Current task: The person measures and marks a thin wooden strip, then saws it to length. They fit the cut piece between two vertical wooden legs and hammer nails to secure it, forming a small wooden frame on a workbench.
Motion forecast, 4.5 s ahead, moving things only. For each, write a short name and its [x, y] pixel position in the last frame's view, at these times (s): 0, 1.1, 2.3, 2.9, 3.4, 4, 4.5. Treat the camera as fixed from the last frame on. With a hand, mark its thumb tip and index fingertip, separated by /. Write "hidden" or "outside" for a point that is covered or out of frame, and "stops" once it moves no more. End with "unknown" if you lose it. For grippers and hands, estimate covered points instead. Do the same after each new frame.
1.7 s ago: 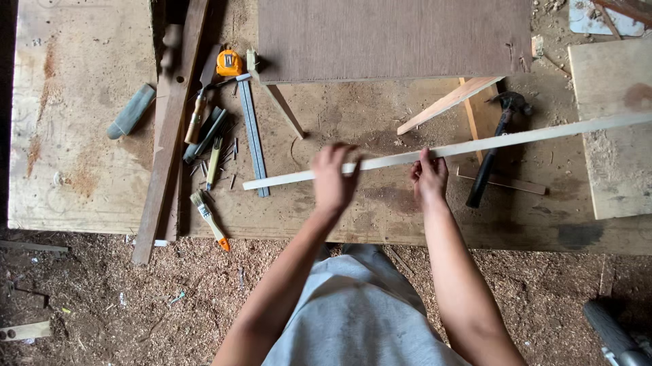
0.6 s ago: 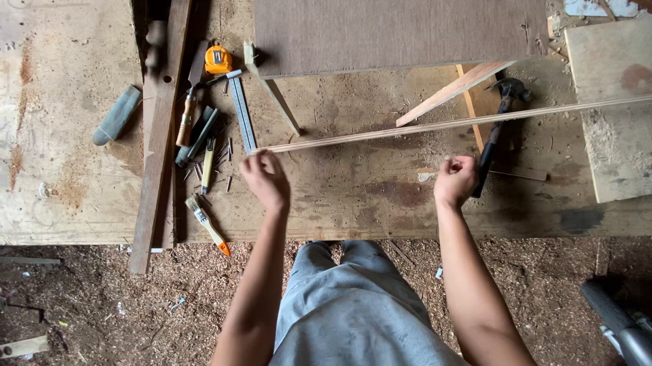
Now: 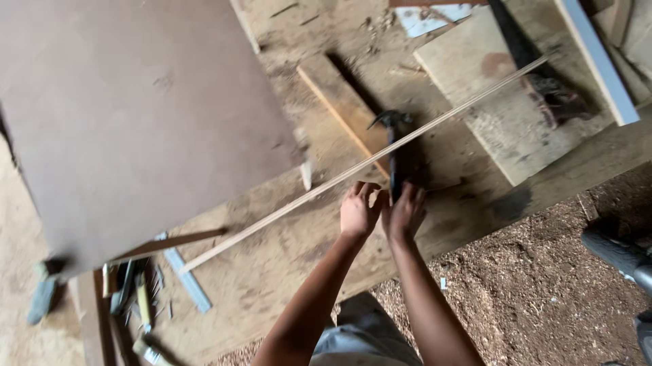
long thin wooden strip: [372, 160] [398, 160] [368, 195] [374, 194] [345, 225] stops
black claw hammer: [393, 158] [458, 248] stops
left hand: [384, 194]/[379, 190] [297, 225]/[293, 221] [238, 254]/[236, 249] [237, 258]/[234, 254] [218, 314]/[216, 308] [164, 333]/[166, 327] [157, 334]/[161, 326]
right hand: [385, 191]/[404, 186] [354, 188]/[355, 196] [348, 202]/[348, 210] [345, 209]/[346, 216] [231, 296]/[235, 295] [185, 318]/[189, 318] [187, 313]/[191, 311]

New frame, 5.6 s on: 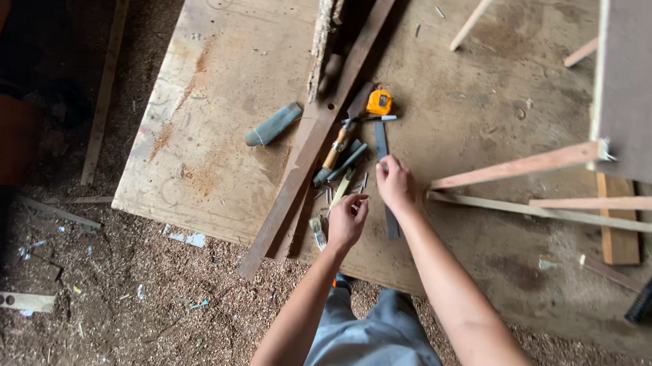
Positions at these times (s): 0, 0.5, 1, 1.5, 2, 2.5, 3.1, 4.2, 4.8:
long thin wooden strip: [550, 213] [550, 213] [550, 213] [550, 213] [550, 213] [610, 223] [636, 223] outside [650, 208]
black and white pen: [379, 119] [413, 158] [458, 209] [639, 261] [551, 254] [497, 232] [512, 235] [603, 219] [600, 217]
left hand: [367, 202]/[365, 196] [357, 190]/[357, 185] [433, 226]/[430, 220] [437, 226]/[434, 226] [482, 242]/[477, 232] [454, 227]/[443, 202] [465, 227]/[460, 207] [547, 225]/[558, 194] [548, 226]/[556, 196]
right hand: [377, 164]/[380, 160] [381, 120]/[382, 115] [441, 212]/[444, 217] [603, 242]/[599, 244] [538, 244]/[537, 232] [485, 224]/[492, 222] [502, 228]/[507, 223] [591, 211]/[602, 212] [589, 209]/[599, 210]

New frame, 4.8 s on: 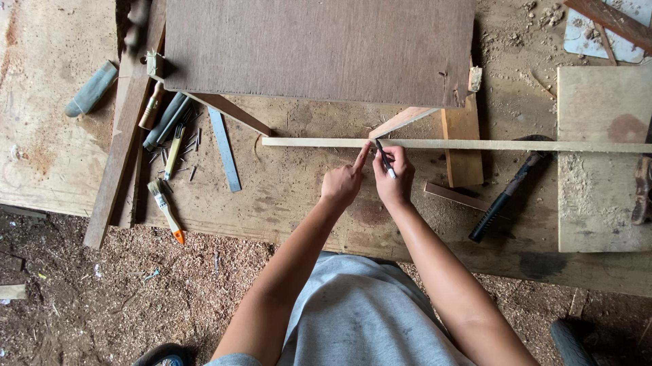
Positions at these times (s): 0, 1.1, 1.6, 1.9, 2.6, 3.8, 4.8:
long thin wooden strip: [464, 144] [467, 140] [463, 147] [463, 148] [465, 149] [479, 126] [479, 126]
black and white pen: [385, 160] [405, 161] [398, 157] [398, 155] [396, 148] [416, 145] [400, 136]
left hand: [364, 175]/[364, 143] [362, 173]/[363, 140] [363, 180]/[365, 148] [364, 181]/[366, 150] [367, 182]/[366, 151] [374, 175]/[373, 156] [384, 171]/[386, 165]
right hand: [378, 153]/[386, 153] [390, 157]/[396, 162] [386, 155]/[392, 155] [385, 154]/[391, 153] [383, 152]/[387, 148] [407, 166]/[409, 163] [404, 165]/[405, 162]

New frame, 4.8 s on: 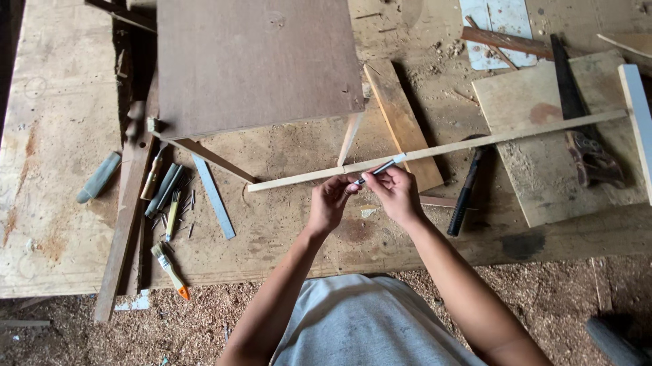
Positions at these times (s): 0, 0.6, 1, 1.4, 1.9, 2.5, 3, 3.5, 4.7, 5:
long thin wooden strip: [448, 148] [448, 148] [448, 148] [448, 148] [448, 148] [448, 148] [456, 154] outside outside [508, 84]
black and white pen: [378, 170] [414, 160] [409, 122] [416, 135] [416, 135] [416, 135] [416, 135] hidden hidden hidden
hand saw with wooden handle: [577, 120] [577, 120] [577, 120] [577, 120] [577, 120] [577, 120] outside outside outside outside
left hand: [355, 187]/[357, 183] [373, 199]/[371, 194] [388, 185]/[388, 180] [400, 191]/[400, 189] [529, 191]/[532, 182] [569, 169]/[562, 165] [537, 139]/[527, 129] outside unknown
right hand: [367, 177]/[368, 175] [417, 165]/[422, 169] [426, 125]/[436, 121] [534, 175]/[537, 173] [515, 196]/[523, 189] [626, 172]/outside outside outside outside outside

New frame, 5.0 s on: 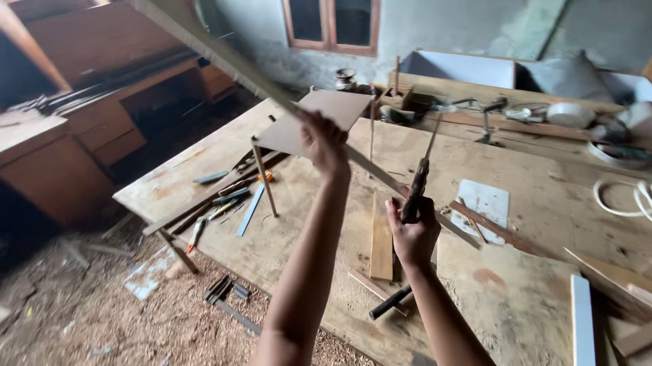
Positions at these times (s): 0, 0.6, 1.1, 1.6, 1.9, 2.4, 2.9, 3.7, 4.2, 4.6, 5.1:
long thin wooden strip: [321, 127] [316, 246] [342, 259] [347, 239] [403, 179] [347, 158] [279, 133] [345, 209] [344, 208] [332, 209] [335, 221]
hand saw with wooden handle: [423, 168] [405, 221] [428, 264] [447, 238] [466, 199] [502, 133] [322, 130] [303, 237] [307, 227] [309, 237] [304, 238]
left hand: [303, 113]/[322, 123] [290, 225]/[301, 222] [399, 236]/[393, 231] [412, 224]/[410, 221] [430, 159]/[423, 151] [361, 32]/[350, 39] [234, 132]/[238, 131] [281, 246]/[293, 247] [268, 240]/[256, 238] [261, 256]/[254, 262] [277, 271]/[261, 271]
right hand: [389, 202]/[404, 191] [395, 243]/[402, 232] [427, 253]/[429, 251] [444, 243]/[449, 250] [452, 214]/[458, 217] [457, 181]/[480, 181] [313, 185]/[323, 183] [281, 239]/[285, 238] [298, 236]/[301, 235] [300, 239]/[303, 238] [299, 247]/[302, 245]

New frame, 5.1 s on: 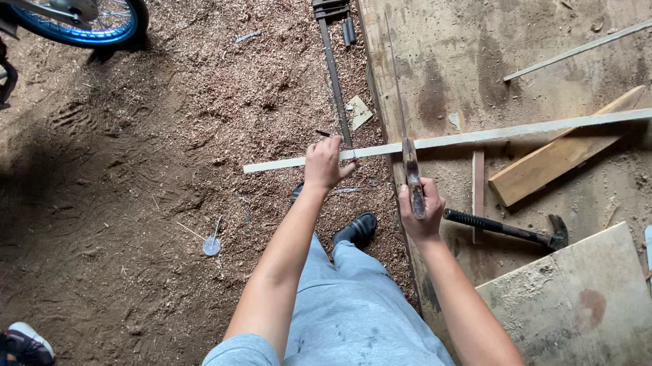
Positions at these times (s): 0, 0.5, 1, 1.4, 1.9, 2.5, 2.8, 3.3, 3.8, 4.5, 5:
long thin wooden strip: [448, 139] [455, 116] [453, 120] [448, 119] [458, 115] [443, 115] [444, 118] [441, 119] stops
hand saw with wooden handle: [405, 137] [391, 143] [387, 147] [386, 144] [388, 145] [383, 138] [380, 141] [377, 144] [379, 142] [378, 148] [375, 138]
left hand: [351, 163]/[335, 145] [367, 128]/[359, 131] [360, 124]/[351, 147] [360, 121]/[352, 140] [360, 125]/[353, 141] [353, 130]/[346, 145] [352, 126]/[346, 145] [351, 125]/[346, 146] [353, 127]/[346, 147] [354, 130]/[348, 151] [354, 131]/[347, 155]
right hand: [404, 186]/[410, 188] [393, 189]/[399, 191] [394, 195]/[399, 195] [395, 194]/[401, 196] [394, 190]/[398, 195] [396, 189]/[399, 191] [390, 188]/[395, 191] [386, 190]/[390, 192] [391, 189]/[395, 192] [389, 187]/[393, 193] [383, 180]/[389, 184]

